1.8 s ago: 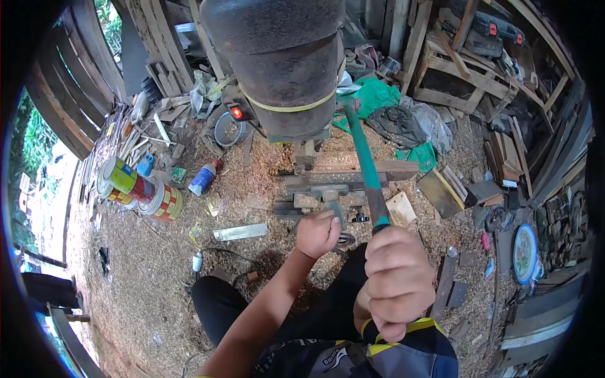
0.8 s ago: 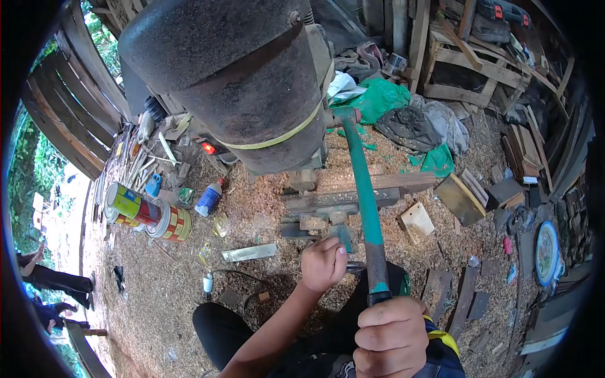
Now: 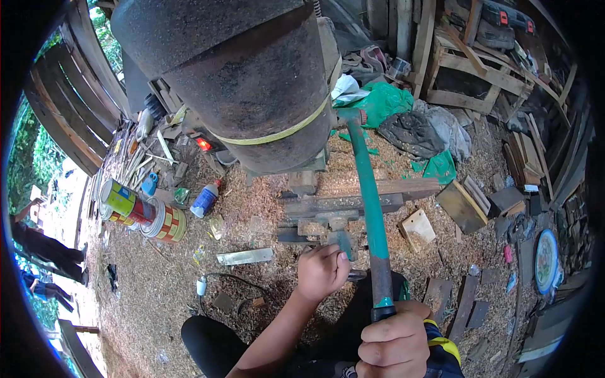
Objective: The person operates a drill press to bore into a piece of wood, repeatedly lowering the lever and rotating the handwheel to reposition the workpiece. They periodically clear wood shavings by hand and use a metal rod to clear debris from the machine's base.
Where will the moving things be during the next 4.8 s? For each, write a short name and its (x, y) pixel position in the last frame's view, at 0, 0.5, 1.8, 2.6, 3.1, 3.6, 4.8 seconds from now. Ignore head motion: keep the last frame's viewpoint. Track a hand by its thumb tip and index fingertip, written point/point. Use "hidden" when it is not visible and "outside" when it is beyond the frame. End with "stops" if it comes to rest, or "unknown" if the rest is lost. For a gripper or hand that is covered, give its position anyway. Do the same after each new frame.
green drill press lever with black grip: (373, 215) (372, 215) (365, 215) (374, 220) outside hidden hidden
dark metal handwheel: (353, 275) (353, 275) (353, 270) (347, 277) (343, 280) (337, 279) (342, 281)
left hand: (343, 253)/(336, 263) (343, 254)/(336, 263) (343, 256)/(341, 261) (340, 252)/(336, 261) (341, 253)/(339, 259) (331, 255)/(333, 262) (328, 252)/(332, 260)
right hand: outside/(366, 369) (365, 372)/(371, 367) (362, 339)/(362, 338) outside unknown

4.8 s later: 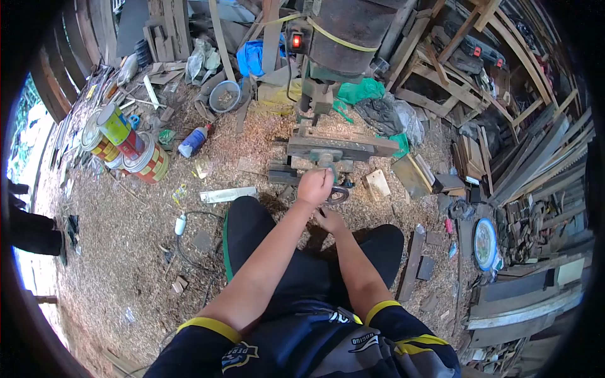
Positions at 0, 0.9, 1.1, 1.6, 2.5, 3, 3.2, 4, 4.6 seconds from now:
green drill press lever with black grip: hidden hidden hidden outside outside outside (377, 4) (392, 10) (416, 30)
right hand: (313, 211)/(318, 209) (346, 194)/(359, 192) (343, 193)/(358, 191) (336, 193)/(356, 190) (371, 192)/(372, 191) (412, 21)/(409, 21) outside outside outside

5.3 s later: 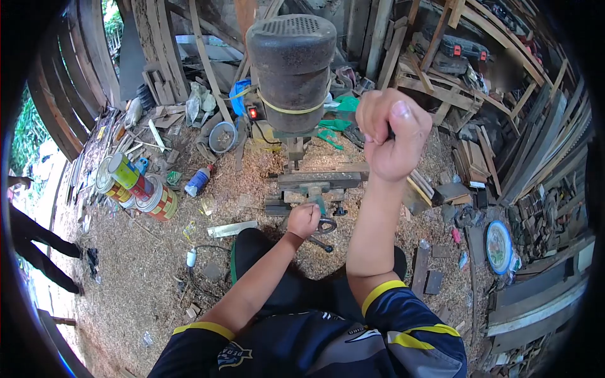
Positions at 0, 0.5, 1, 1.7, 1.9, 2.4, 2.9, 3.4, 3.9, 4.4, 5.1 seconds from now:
green drill press lever with black grip: (357, 115) (358, 104) (354, 119) (349, 47) stops
right hand: (395, 101)/(379, 134) (385, 73)/(385, 118) (384, 114)/(377, 150) outside (382, 17)/(372, 15) (327, 232)/(331, 234) (315, 239)/(321, 242) (315, 239)/(319, 242) (315, 238)/(319, 241) (315, 239)/(319, 240) (385, 111)/(380, 112)

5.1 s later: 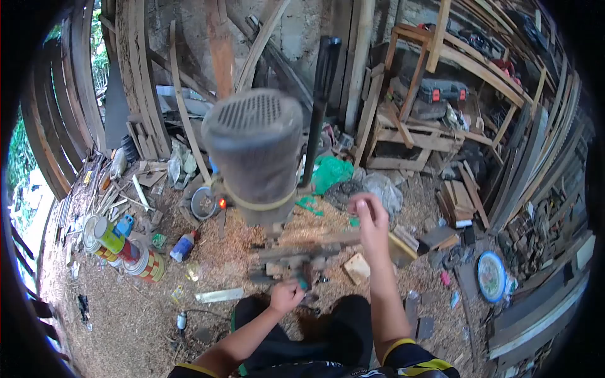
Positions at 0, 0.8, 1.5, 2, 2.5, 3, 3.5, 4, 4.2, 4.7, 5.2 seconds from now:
green drill press lever with black grip: (319, 113) (326, 109) (315, 250) (319, 250) (319, 259) (318, 259) (317, 262) (316, 263) (315, 263) (314, 260) (314, 258)
right hand: (359, 201)/(354, 199) (315, 20)/(329, 62) (341, 354)/(330, 329) (304, 298)/(302, 273) (308, 301)/(316, 306) (319, 289)/(323, 292) (315, 295)/(321, 290) (311, 298)/(317, 295) (308, 297)/(315, 292) (308, 296)/(314, 287) (309, 294)/(316, 286)

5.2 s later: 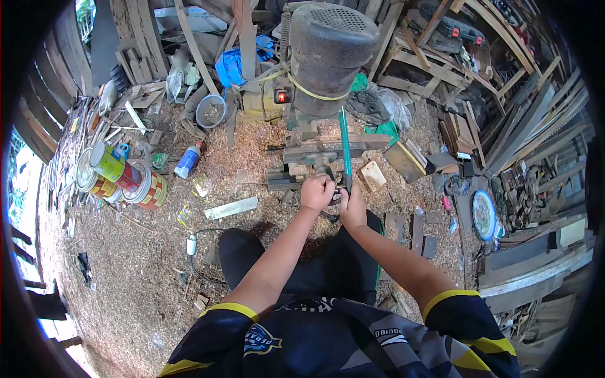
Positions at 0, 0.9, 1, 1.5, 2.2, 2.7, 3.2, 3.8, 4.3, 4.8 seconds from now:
green drill press lever with black grip: (346, 153) (394, 150) (404, 108) (392, 36) stops
right hand: (343, 190)/(349, 182) (422, 157)/(401, 134) (456, 118)/(425, 94) (425, 32)/(397, 20) (318, 212)/(324, 209) (317, 209)/(322, 211) (319, 208)/(326, 213) (319, 208)/(328, 212) (319, 209)/(326, 210) (355, 186)/(353, 187)

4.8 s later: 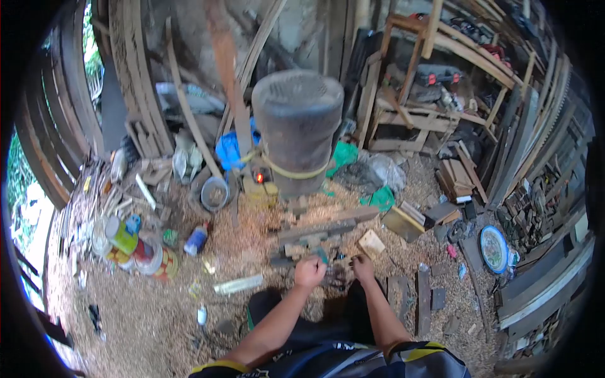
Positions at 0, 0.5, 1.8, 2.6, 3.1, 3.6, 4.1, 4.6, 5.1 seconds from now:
green drill press lever with black grip: (353, 80) (353, 80) (345, 215) (349, 234) (352, 235) (344, 232) (335, 228) stops
left hand: (322, 263)/(319, 266) (323, 263)/(319, 265) (323, 262)/(320, 266) (321, 264)/(319, 267) (320, 261)/(320, 265) (315, 256)/(317, 262) (328, 241)/(334, 244) (331, 253)/(331, 259) (332, 251)/(331, 261)
right hand: (353, 258)/(352, 259) (371, 32)/(362, 36) (347, 256)/(343, 244) (354, 252)/(351, 266) (364, 252)/(362, 265) (356, 255)/(357, 261) (350, 258)/(350, 259) (346, 258)/(343, 262) (345, 258)/(341, 265)

